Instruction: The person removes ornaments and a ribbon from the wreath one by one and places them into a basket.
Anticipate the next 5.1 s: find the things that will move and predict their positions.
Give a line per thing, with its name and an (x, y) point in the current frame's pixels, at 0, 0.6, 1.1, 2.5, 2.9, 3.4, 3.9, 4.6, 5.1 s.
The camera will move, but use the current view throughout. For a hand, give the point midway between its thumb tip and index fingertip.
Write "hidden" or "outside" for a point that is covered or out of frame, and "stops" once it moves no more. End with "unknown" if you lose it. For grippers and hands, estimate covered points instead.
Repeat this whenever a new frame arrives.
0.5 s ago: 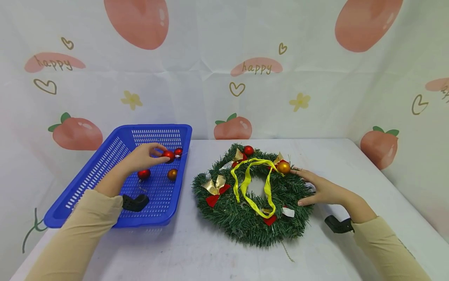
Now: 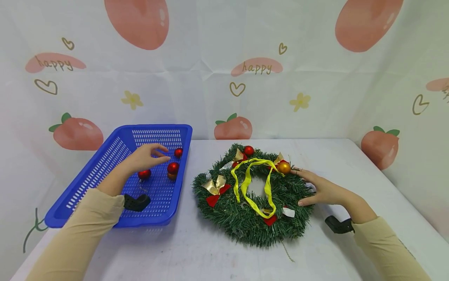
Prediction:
left hand: (165, 157) (182, 147) (217, 158) (274, 164) (283, 169) (286, 167) (285, 168) (282, 165) (287, 171)

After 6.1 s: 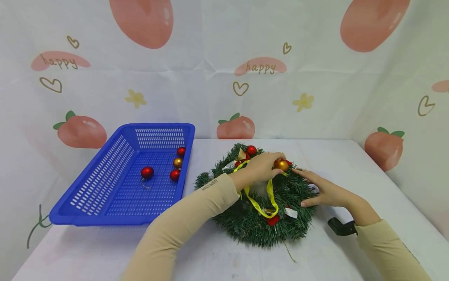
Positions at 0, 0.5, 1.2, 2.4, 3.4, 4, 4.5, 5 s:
gold ball ornament: (281, 165) (276, 166) (263, 166) (231, 157) (195, 143) (175, 143) (174, 148) (175, 153)
left hand: (284, 167) (280, 167) (264, 167) (231, 157) (192, 144) (172, 143) (172, 148) (172, 154)

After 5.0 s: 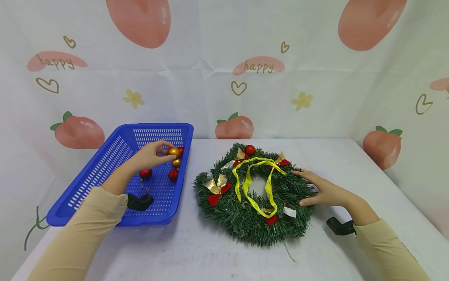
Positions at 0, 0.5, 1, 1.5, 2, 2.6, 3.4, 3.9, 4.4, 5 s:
gold ball ornament: (173, 153) (176, 166) stops
left hand: (171, 154) (171, 152) (183, 144) (220, 149) (240, 145) (252, 144) (253, 146) (251, 148) stops

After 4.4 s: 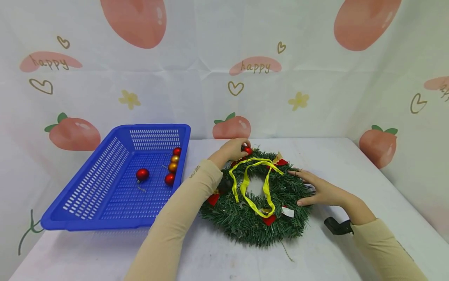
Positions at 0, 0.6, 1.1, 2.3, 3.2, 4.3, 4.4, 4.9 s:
red ball ornament: (248, 151) (247, 150) (247, 147) (241, 150) (228, 158) (201, 150) (197, 150) (177, 149)
left hand: (248, 151) (248, 150) (249, 147) (241, 150) (228, 158) (200, 150) (195, 150) (174, 148)

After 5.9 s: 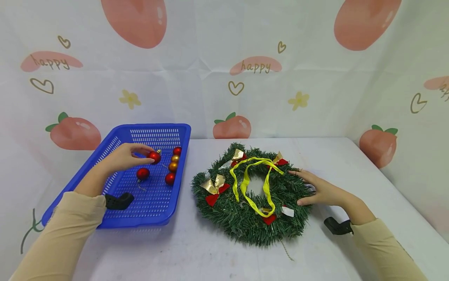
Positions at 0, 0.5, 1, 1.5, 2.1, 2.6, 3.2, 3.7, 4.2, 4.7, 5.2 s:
red ball ornament: (154, 158) (154, 161) (160, 175) stops
left hand: (151, 159) (151, 162) (152, 162) (180, 158) (224, 183) (239, 192) (245, 196) (242, 198) (242, 192) (239, 192) (237, 192)

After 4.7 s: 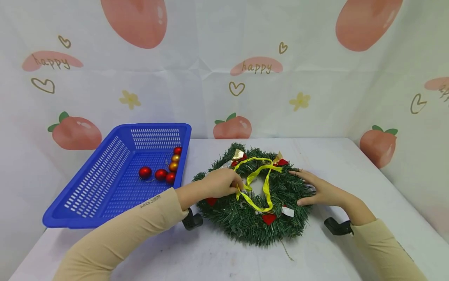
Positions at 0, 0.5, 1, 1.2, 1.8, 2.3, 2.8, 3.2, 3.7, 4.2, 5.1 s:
yellow ribbon: (255, 182) (256, 181) (255, 175) (255, 172) (254, 166) (243, 165) (239, 155) (235, 149) (227, 147) (218, 144) (178, 129)
left hand: (239, 192) (237, 192) (239, 176) (238, 170) (234, 157) (233, 148) (228, 135) (222, 126) (216, 118) (205, 110) (156, 91)

